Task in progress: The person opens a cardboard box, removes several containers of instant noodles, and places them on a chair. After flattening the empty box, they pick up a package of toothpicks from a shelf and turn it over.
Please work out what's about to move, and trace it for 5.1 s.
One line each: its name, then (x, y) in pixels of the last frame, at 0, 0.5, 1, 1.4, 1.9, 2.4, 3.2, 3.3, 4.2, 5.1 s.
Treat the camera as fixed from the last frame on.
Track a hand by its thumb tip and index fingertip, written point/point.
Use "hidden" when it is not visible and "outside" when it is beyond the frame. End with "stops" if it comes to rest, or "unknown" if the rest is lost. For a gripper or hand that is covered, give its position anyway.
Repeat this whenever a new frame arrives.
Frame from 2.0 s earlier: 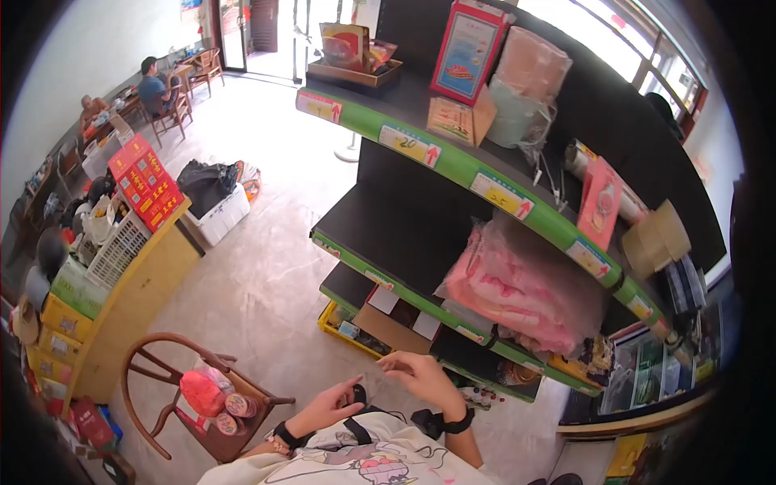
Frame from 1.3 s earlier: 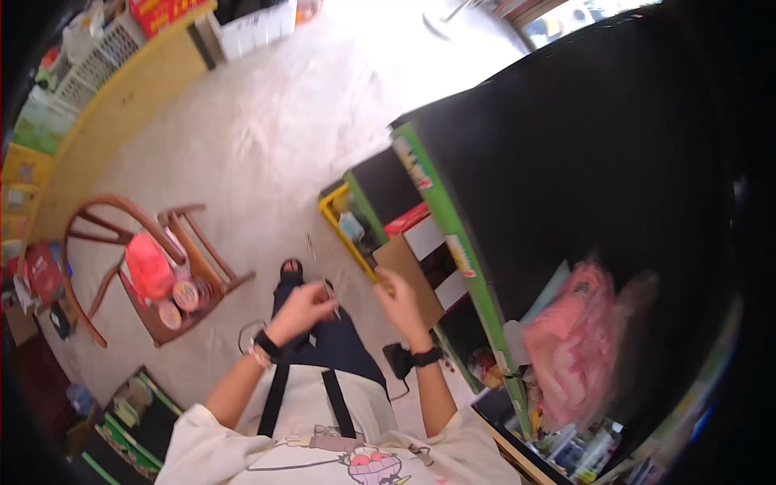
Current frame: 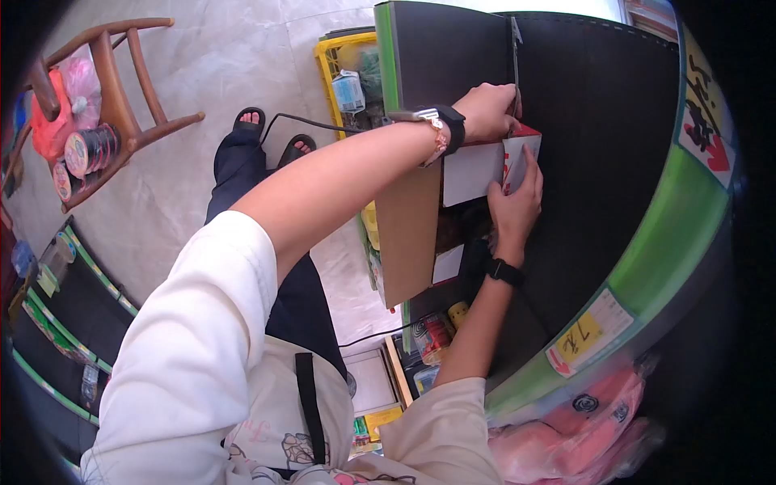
metal rod with clip ends: (517, 73) (540, 79) (532, 75) (516, 56) (543, 71) (547, 76) (494, 66) (486, 63) (404, 288) (486, 298)
red and white cardboard box: (461, 212) (462, 214) (463, 212) (460, 207) (464, 215) (463, 212) (460, 204) (461, 203) (455, 221) (447, 234)
left hand: (519, 127)/(512, 113) (513, 130)/(516, 118) (510, 131)/(510, 121) (520, 127)/(509, 108) (529, 132)/(523, 118) (523, 133)/(515, 123) (485, 137)/(472, 128) (484, 135)/(471, 125) (367, 302)/(356, 297) (488, 276)/(481, 266)
right hand: (504, 183)/(529, 148) (503, 183)/(526, 148) (503, 185)/(526, 147) (502, 175)/(525, 143) (506, 173)/(528, 152) (508, 169)/(526, 147) (507, 178)/(529, 152) (506, 182)/(533, 151) (466, 293)/(484, 284) (484, 301)/(478, 294)

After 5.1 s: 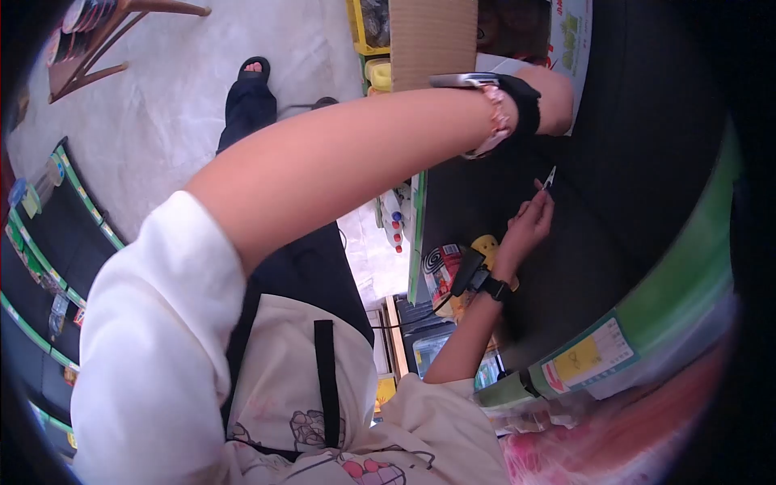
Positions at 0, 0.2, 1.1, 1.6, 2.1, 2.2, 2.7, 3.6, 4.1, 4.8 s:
metal rod with clip ends: (543, 190) (528, 185) (512, 176) (530, 150) (536, 159) (536, 162) (528, 229) (512, 215) (502, 207) (513, 212)
left hand: (557, 119)/(543, 109) (541, 91)/(529, 88) (553, 109)/(557, 95) (550, 109)/(554, 95) (552, 107)/(554, 95) (554, 108)/(558, 98) (548, 106)/(535, 97) (551, 96)/(531, 87) (549, 100)/(532, 91) (553, 100)/(535, 93)
right hand: (541, 195)/(530, 186) (534, 172)/(526, 163) (524, 149)/(516, 139) (527, 149)/(527, 141) (532, 148)/(537, 146) (534, 149)/(539, 147) (530, 146)/(532, 143) (517, 119)/(517, 118) (527, 148)/(524, 144) (552, 166)/(544, 155)

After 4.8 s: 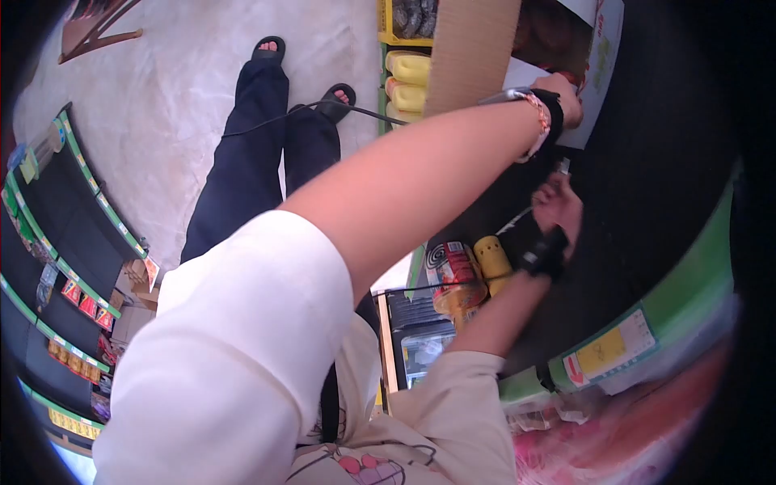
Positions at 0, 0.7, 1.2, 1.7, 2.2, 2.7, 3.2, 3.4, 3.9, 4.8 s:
metal rod with clip ends: (524, 215) (478, 190) (417, 162) hidden hidden hidden hidden hidden hidden hidden
red and white cardboard box: (529, 51) (556, 54) (545, 28) stops
left hand: (574, 114)/(557, 106) (610, 191)/(620, 154) (204, 46)/(241, 34) unknown
right hand: (565, 176)/(559, 164) (498, 186)/(493, 174) (435, 147)/(411, 136) unknown

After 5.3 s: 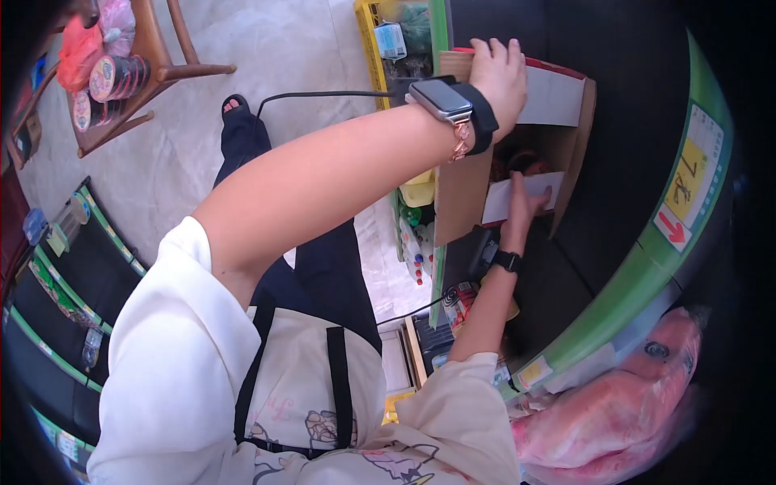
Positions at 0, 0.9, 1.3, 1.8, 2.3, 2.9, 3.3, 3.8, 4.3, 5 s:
red and white cardboard box: (515, 145) (525, 159) (527, 154) (531, 140) stops
round pink and yellow container: hidden (523, 104) (523, 104) (524, 91) (530, 93) (281, 134) (171, 144) (107, 151) (92, 155) (83, 122)
left hand: (498, 105)/(522, 53) (529, 59)/(562, 48) (558, 84)/(516, 57) (363, 97)/(383, 105) (352, 92)/(369, 102) (274, 107)/(294, 89) (170, 133)/(190, 128) (104, 149)/(127, 147) (94, 157)/(107, 155) (112, 141)/(119, 144)
right hand: (512, 172)/(548, 187) (540, 249)/(535, 233) (545, 224)/(568, 222) (519, 93)/(520, 93) (538, 91)/(542, 96) (303, 128)/(335, 86) (183, 139)/(202, 114) (119, 143)/(135, 123) (142, 159)/(149, 148) (162, 116)/(170, 111)

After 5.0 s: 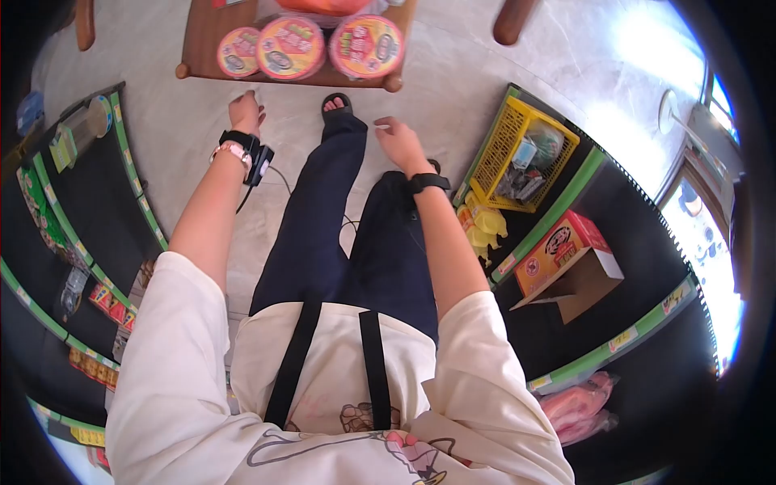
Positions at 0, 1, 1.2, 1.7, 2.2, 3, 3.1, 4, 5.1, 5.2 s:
round pink and yellow container: hidden hidden (574, 244) (577, 245) (573, 292) (443, 183) (414, 166) (219, 76) (230, 46) (230, 46)
left hand: (253, 88)/(252, 93) (573, 284)/(578, 272) (566, 282)/(569, 266) (568, 270)/(567, 254) (566, 288)/(568, 264) (437, 208)/(413, 159) (409, 188)/(381, 147) (208, 91)/(218, 81) (225, 75)/(221, 75) (243, 94)/(228, 100)
right hand: (379, 130)/(377, 123) (575, 262)/(573, 256) (583, 247)/(577, 236) (583, 249)/(578, 237) (579, 296)/(581, 280) (456, 184)/(462, 160) (428, 164)/(435, 140) (249, 122)/(265, 84) (363, 148)/(363, 141) (381, 154)/(381, 146)

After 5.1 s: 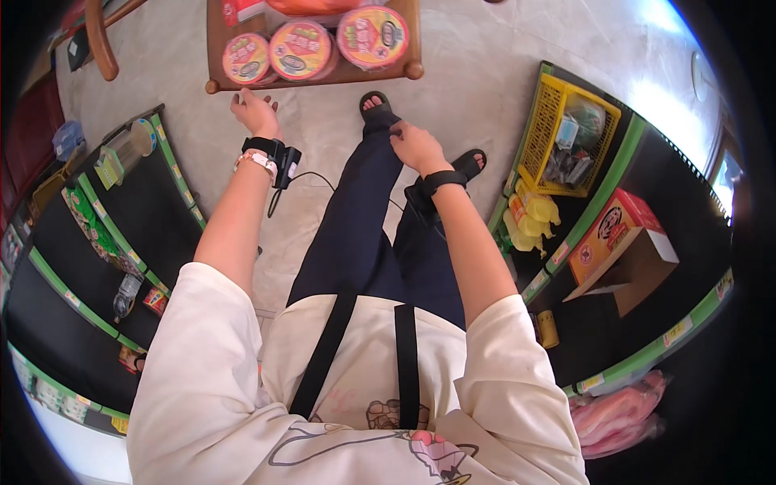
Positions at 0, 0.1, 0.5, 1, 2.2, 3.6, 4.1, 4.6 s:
round pink and yellow container: hidden hidden hidden hidden (587, 260) (251, 58) stops
left hand: (248, 85)/(246, 86) (269, 100)/(258, 108) (457, 163)/(454, 157) (593, 256)/(591, 249) (589, 273)/(597, 245) (225, 47)/(227, 39) (219, 54)/(233, 45) (206, 70)/(221, 61)
right hand: (394, 138)/(394, 131) (413, 142)/(413, 135) (495, 162)/(491, 154) (637, 257)/(635, 251) (598, 279)/(608, 262) (328, 78)/(326, 64) (386, 49)/(403, 29) (397, 52)/(422, 41)

